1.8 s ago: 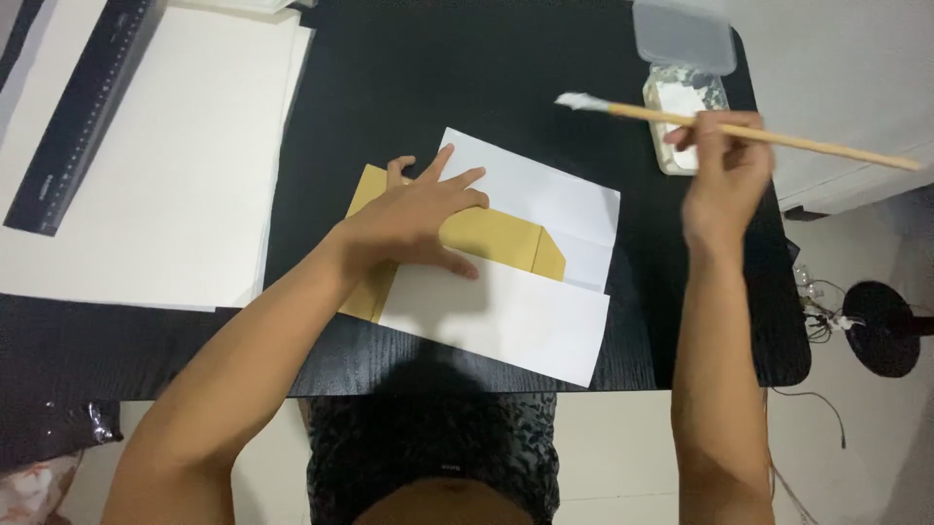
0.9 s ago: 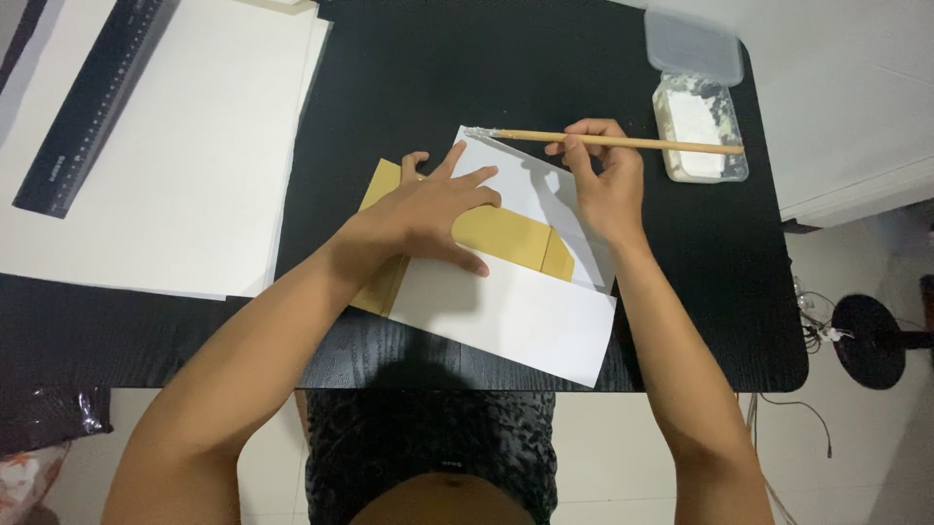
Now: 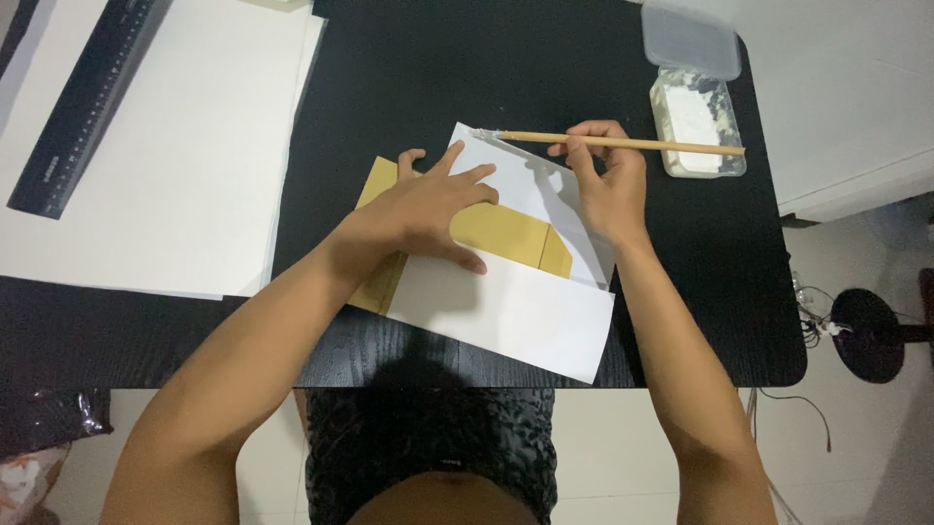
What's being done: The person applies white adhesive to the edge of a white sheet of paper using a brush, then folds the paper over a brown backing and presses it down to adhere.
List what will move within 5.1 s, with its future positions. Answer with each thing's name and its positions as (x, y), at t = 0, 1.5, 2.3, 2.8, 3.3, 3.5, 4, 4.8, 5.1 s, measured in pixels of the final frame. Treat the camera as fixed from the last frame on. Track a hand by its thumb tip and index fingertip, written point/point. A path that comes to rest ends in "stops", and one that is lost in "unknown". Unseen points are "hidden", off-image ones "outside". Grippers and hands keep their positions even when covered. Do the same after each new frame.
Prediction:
long wooden-handled glue brush: (607, 141) (662, 170) (681, 192) (695, 205) (709, 216) (714, 219) (737, 225) (884, 155) (841, 146)
right hand: (575, 140)/(569, 131) (616, 163)/(615, 157) (643, 179)/(635, 175) (654, 197)/(648, 186) (670, 210)/(663, 195) (679, 207)/(667, 198) (699, 215)/(687, 207) (859, 139)/(860, 137) (804, 136)/(794, 137)

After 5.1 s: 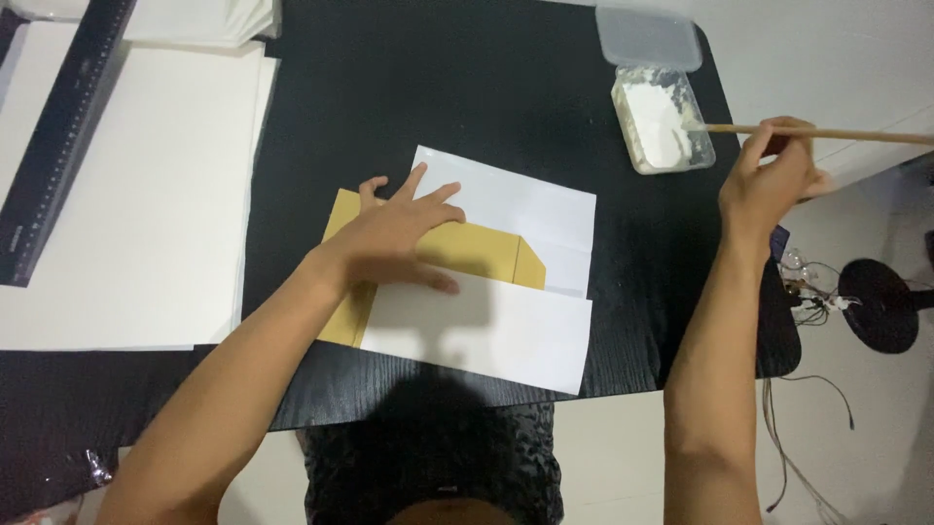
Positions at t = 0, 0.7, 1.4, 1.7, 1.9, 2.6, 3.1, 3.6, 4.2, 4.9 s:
long wooden-handled glue brush: (810, 133) (795, 137) (790, 146) (795, 146) (785, 143) (783, 137) (729, 137) (625, 134) (581, 132) (584, 136)
right hand: (771, 126)/(762, 128) (749, 132)/(741, 133) (742, 124)/(731, 133) (766, 133)/(754, 133) (748, 130)/(741, 131) (744, 123)/(738, 125) (685, 121)/(672, 126) (571, 134)/(562, 133) (541, 135)/(531, 133) (536, 141)/(528, 138)

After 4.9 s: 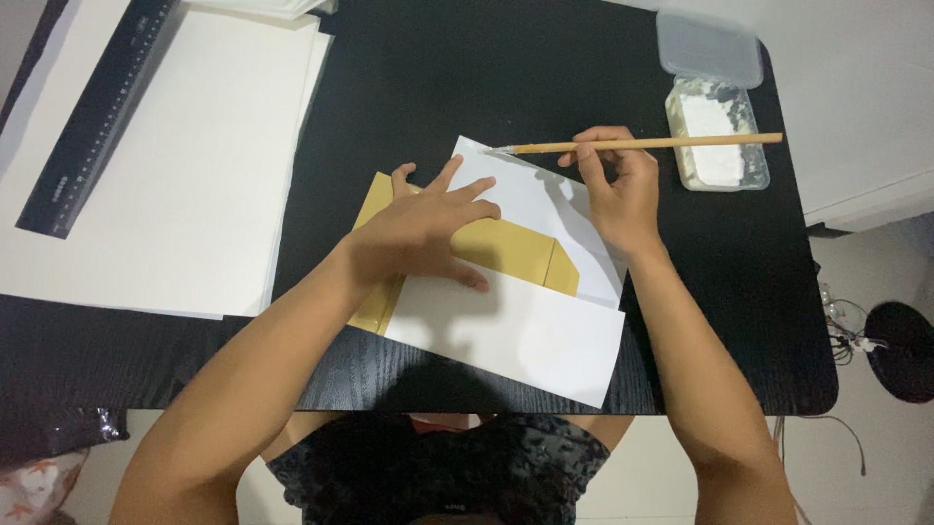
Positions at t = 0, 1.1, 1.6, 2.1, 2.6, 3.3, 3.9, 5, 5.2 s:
long wooden-handled glue brush: (633, 143) (658, 152) (668, 159) (683, 163) (702, 169) (703, 194) (710, 207) (731, 226) (737, 232)
left hand: (480, 295)/(497, 224) (484, 296)/(497, 221) (482, 293)/(498, 217) (481, 294)/(498, 220) (483, 293)/(499, 220) (486, 293)/(501, 218) (491, 292)/(504, 216) stops
right hand: (582, 143)/(574, 139) (602, 151)/(593, 149) (608, 158)/(599, 156) (617, 163)/(607, 164) (634, 170)/(622, 168) (655, 187)/(640, 180) (666, 204)/(655, 191) (694, 219)/(681, 214) (697, 224)/(683, 216)

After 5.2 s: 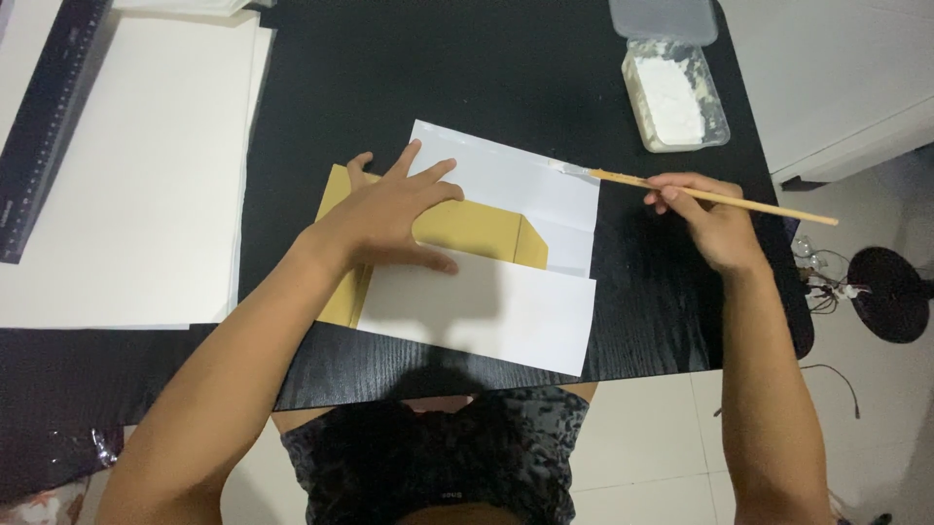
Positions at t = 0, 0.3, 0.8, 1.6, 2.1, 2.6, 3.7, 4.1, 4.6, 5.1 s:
long wooden-handled glue brush: (700, 194) (691, 200) (696, 201) (712, 200) (805, 178) (820, 75) (786, 101) (780, 107) (792, 102) (803, 107)
right hand: (661, 190)/(647, 183) (665, 191)/(654, 176) (668, 199)/(663, 187) (689, 207)/(680, 189) (763, 176)/(758, 164) (757, 76)/(749, 77) (754, 93)/(746, 96) (743, 100)/(738, 95) (755, 95)/(743, 95) (763, 98)/(758, 92)

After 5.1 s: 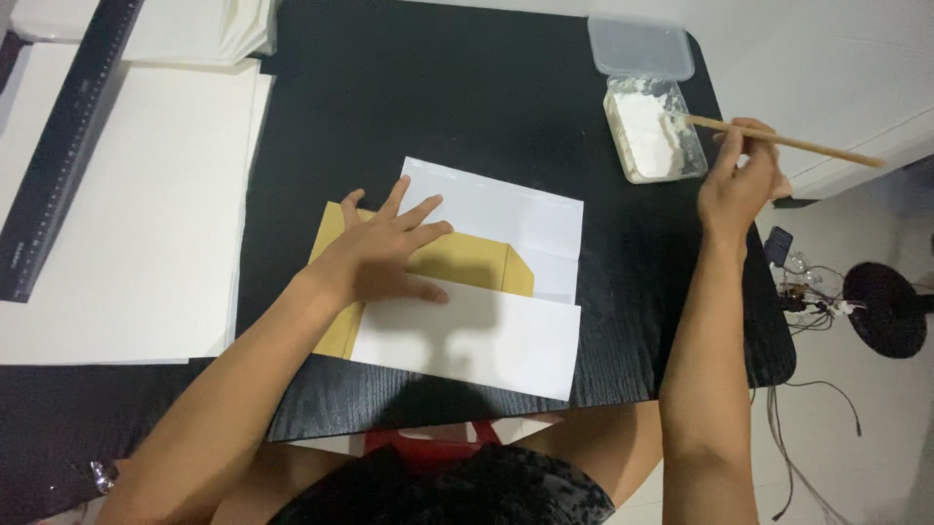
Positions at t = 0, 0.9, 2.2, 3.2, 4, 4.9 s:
long wooden-handled glue brush: (776, 139) (788, 150) (784, 137) (563, 131) (546, 144) (577, 138)
right hand: (738, 131)/(733, 124) (749, 138)/(746, 133) (743, 132)/(736, 135) (522, 134)/(515, 136) (503, 148)/(495, 149) (535, 139)/(527, 141)

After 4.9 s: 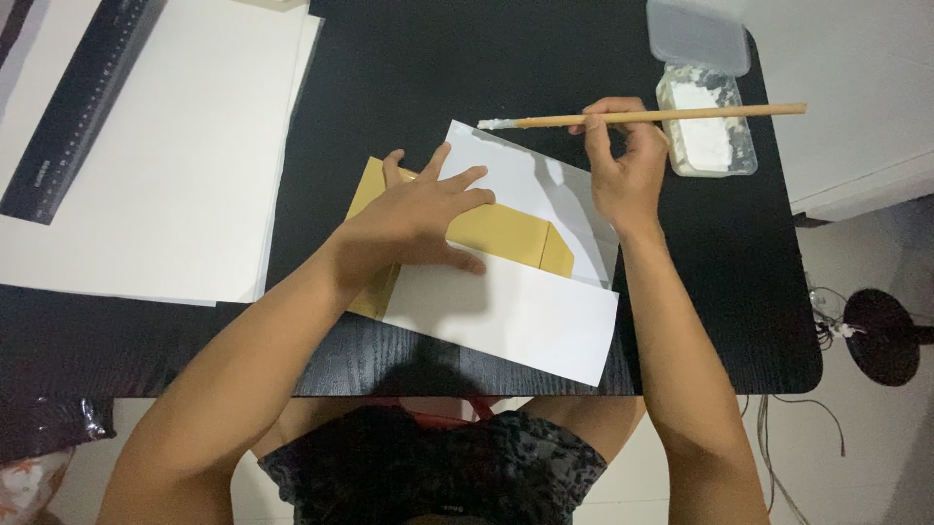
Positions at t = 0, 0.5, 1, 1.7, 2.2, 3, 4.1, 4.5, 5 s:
long wooden-handled glue brush: (642, 115) (613, 126) (726, 117) (658, 129) (663, 131) (728, 157) (903, 149) (835, 147) (850, 139)
left hand: (477, 275)/(493, 202) (481, 279)/(493, 203) (488, 273)/(492, 205) (485, 277)/(492, 197) (490, 276)/(495, 197) (496, 270)/(498, 197) stops
right hand: (597, 111)/(588, 113) (568, 124)/(559, 123) (674, 111)/(663, 115) (605, 124)/(601, 128) (605, 126)/(601, 134) (664, 152)/(660, 157) (857, 132)/(852, 133) (790, 137)/(788, 134) (804, 131)/(798, 128)

